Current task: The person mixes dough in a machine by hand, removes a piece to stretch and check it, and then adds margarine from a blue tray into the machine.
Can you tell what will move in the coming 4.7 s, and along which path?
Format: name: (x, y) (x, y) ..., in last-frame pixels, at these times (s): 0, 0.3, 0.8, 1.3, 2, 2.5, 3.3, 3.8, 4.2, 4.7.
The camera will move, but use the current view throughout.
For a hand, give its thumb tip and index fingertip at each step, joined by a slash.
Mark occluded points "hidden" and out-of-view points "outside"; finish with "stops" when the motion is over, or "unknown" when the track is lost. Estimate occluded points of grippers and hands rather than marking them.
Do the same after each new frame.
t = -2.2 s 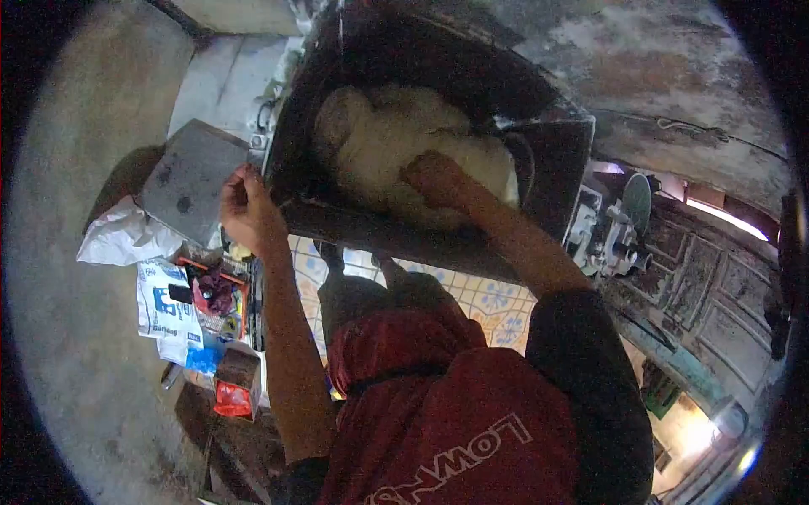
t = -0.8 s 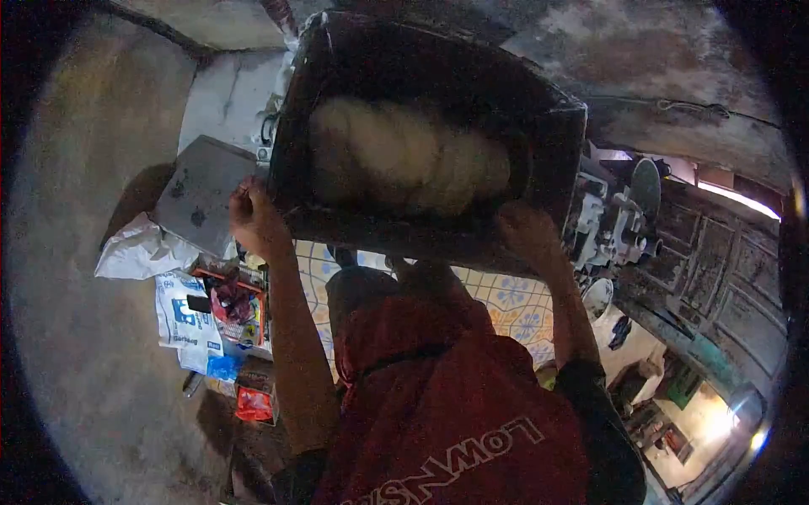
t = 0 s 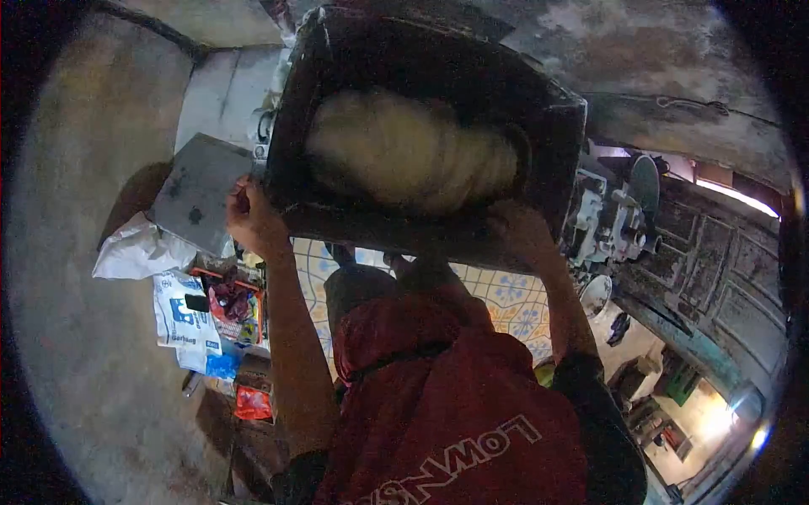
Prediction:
large pale dough mass: (411, 151) (411, 151) (411, 151) (407, 142) (392, 145) (409, 152) (409, 152) (411, 145) (408, 152) (416, 152)
right hand: (493, 222)/(495, 212) (490, 221)/(491, 206) (482, 216)/(478, 189) (481, 193)/(479, 170) (432, 184)/(416, 166) (558, 220)/(562, 214) (495, 187)/(489, 168) (412, 203)/(403, 193) (489, 221)/(477, 202) (548, 223)/(548, 214)

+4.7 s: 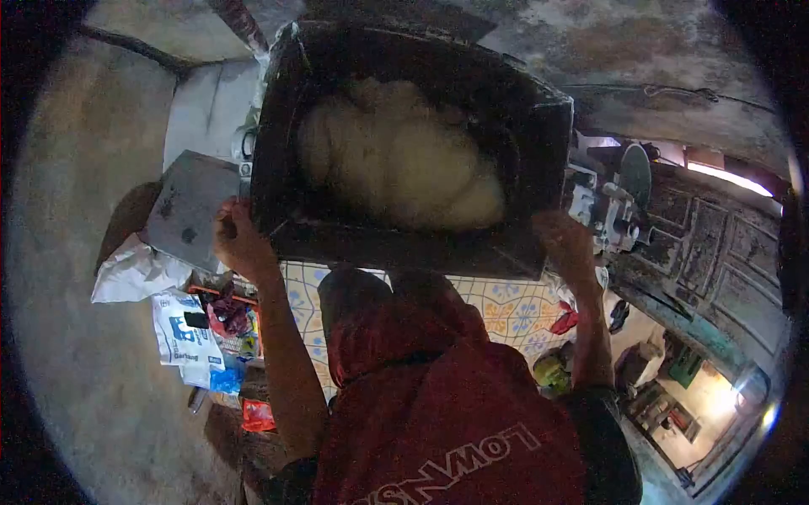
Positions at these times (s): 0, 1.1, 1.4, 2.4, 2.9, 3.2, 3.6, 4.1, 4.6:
large pale dough mass: (399, 154) (399, 154) (399, 154) (383, 150) (393, 156) (381, 152) (388, 161) (381, 149) (386, 166)
right hand: (537, 229)/(537, 220) (484, 236)/(489, 227) (494, 239)/(495, 229) (448, 211)/(445, 200) (467, 192)/(463, 180) (448, 224)/(441, 211) (471, 171)/(465, 153) (433, 222)/(412, 210) (455, 162)/(432, 141)

